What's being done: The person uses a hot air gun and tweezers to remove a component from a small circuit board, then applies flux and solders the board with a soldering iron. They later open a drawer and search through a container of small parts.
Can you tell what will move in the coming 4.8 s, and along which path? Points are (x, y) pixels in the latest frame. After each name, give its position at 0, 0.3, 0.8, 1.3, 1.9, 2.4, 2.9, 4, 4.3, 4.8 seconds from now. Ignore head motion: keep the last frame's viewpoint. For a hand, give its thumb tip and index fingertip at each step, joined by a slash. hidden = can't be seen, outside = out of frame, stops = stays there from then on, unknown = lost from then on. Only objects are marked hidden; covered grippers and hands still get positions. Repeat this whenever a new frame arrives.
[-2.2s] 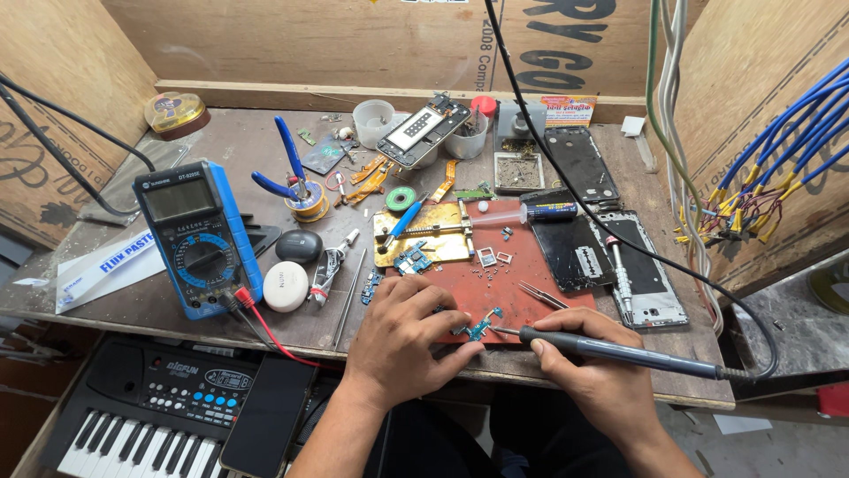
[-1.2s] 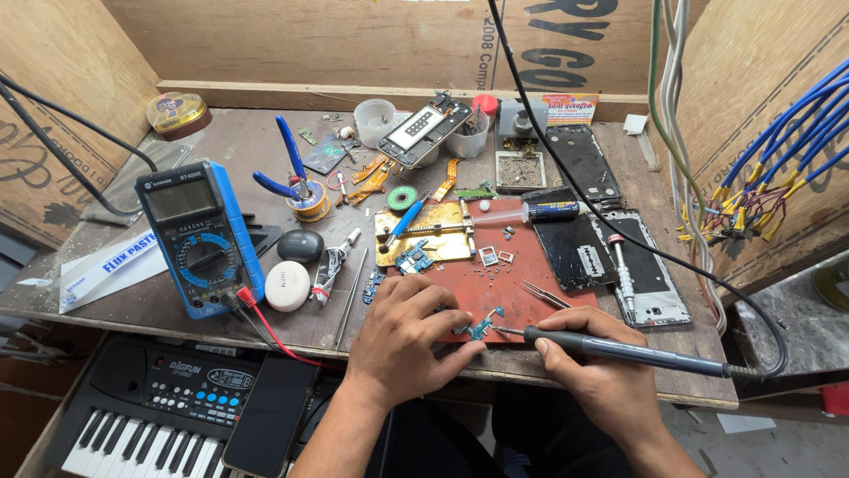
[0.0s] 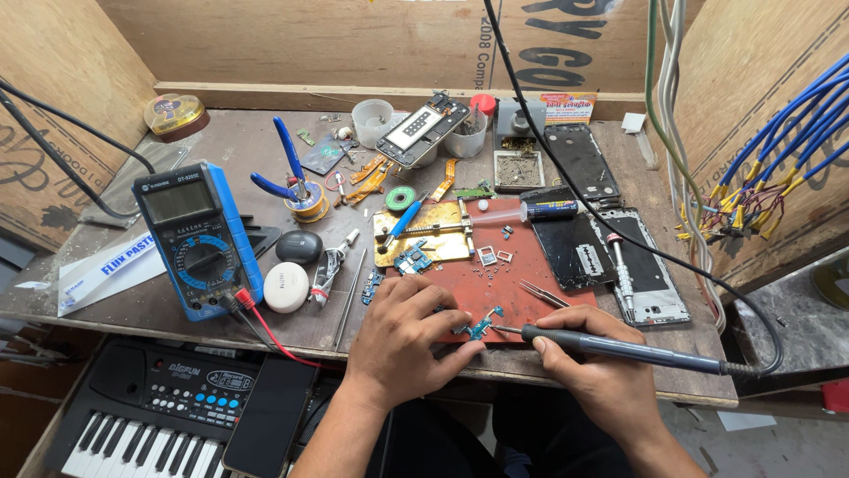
gray soldering iron: (618, 349) (617, 349) (616, 349) (616, 350) (614, 367) (615, 357) (612, 350) (613, 352) stops

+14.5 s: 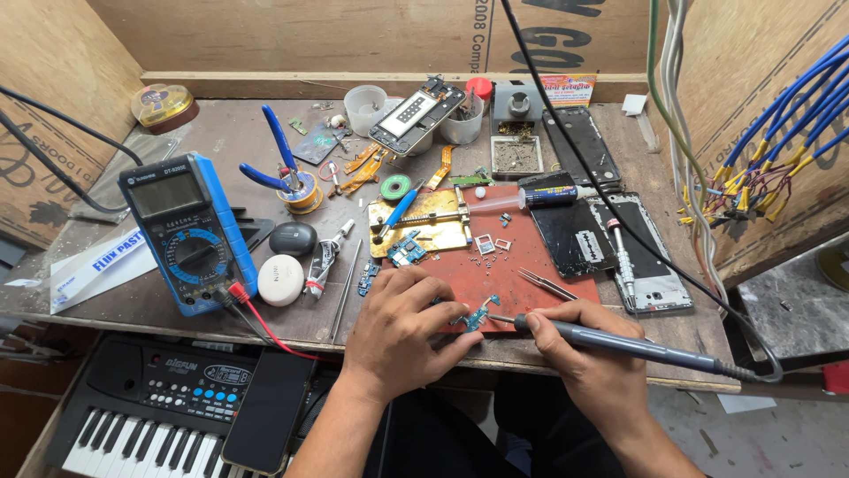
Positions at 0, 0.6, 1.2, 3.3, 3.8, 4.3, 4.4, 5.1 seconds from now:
gray soldering iron: (614, 343) (617, 346) (637, 342) hidden hidden hidden hidden (513, 121)
clear plastic tub of parts packets: hidden hidden hidden hidden outside outside outside (377, 455)
left hand: (477, 339)/(463, 314) (477, 340)/(462, 313) (479, 343)/(465, 313) outside unknown
right hand: (534, 319)/(537, 319) (537, 320)/(543, 321) (554, 312)/(552, 312) (330, 394)/(331, 388) unknown

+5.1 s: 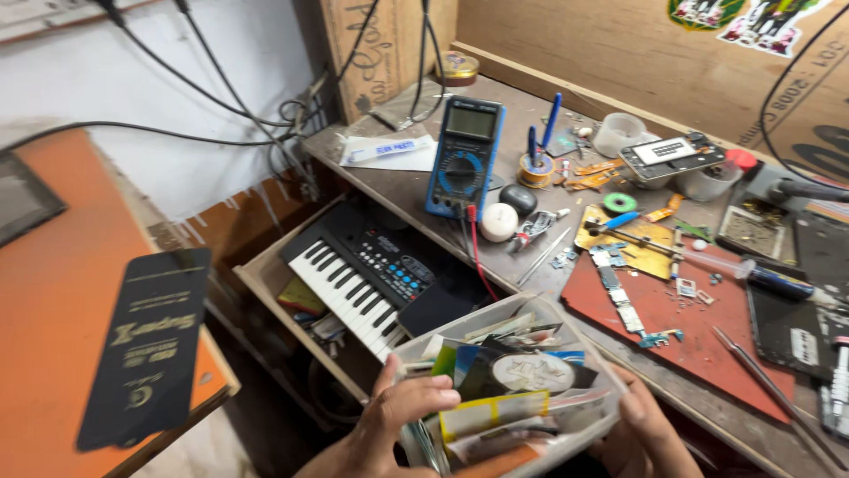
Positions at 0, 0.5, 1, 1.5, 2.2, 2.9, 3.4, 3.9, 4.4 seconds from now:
clear plastic tub of parts packets: (504, 392) (484, 384) (482, 375) (474, 371) stops
left hand: (436, 470)/(428, 414) (427, 438)/(418, 410) (473, 446)/(458, 433) (461, 404)/(462, 388) (446, 408)/(455, 385) (457, 430)/(461, 384) (456, 436)/(454, 374) (456, 436)/(458, 373) (459, 442)/(463, 406)
right hand: (634, 403)/(595, 370) (583, 411)/(573, 379) (564, 445)/(564, 422) (522, 419)/(510, 404) (490, 399)/(488, 381) (501, 416)/(496, 401) (498, 398)/(499, 385) (504, 388)/(498, 368) (522, 424)/(495, 416)

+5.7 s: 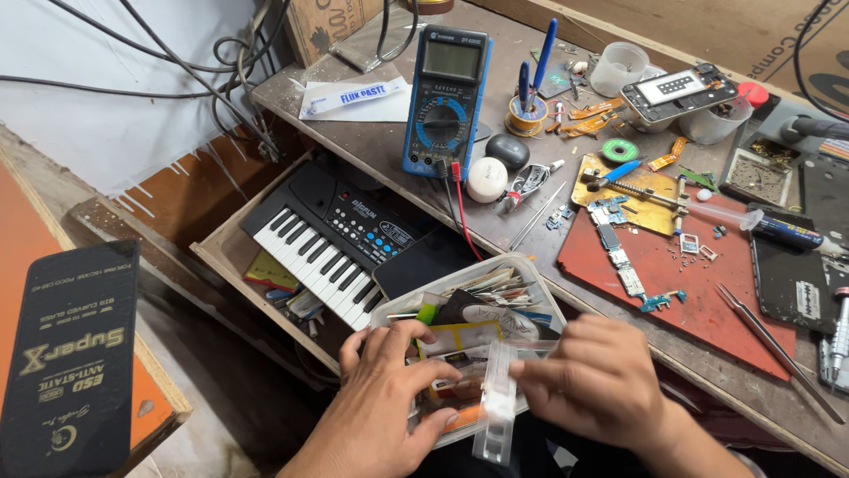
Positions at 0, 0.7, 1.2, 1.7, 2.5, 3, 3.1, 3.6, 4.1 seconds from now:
small clear bag with a strip of connectors: (499, 401) (503, 402) (507, 406) (464, 403) hidden hidden hidden hidden hidden
left hand: (452, 426)/(452, 376) (451, 425)/(451, 378) (455, 424)/(453, 379) (444, 429)/(449, 374) (385, 406)/(422, 346) (392, 403)/(427, 338) (395, 402)/(429, 336) (398, 405)/(432, 338) (401, 407)/(434, 342)
right hand: (520, 371)/(516, 359) (521, 402)/(520, 388) (525, 400)/(527, 393) (499, 396)/(499, 381) (424, 425)/(432, 408) (436, 402)/(434, 389) (453, 392)/(445, 374) (481, 370)/(471, 360) (464, 389)/(462, 373)

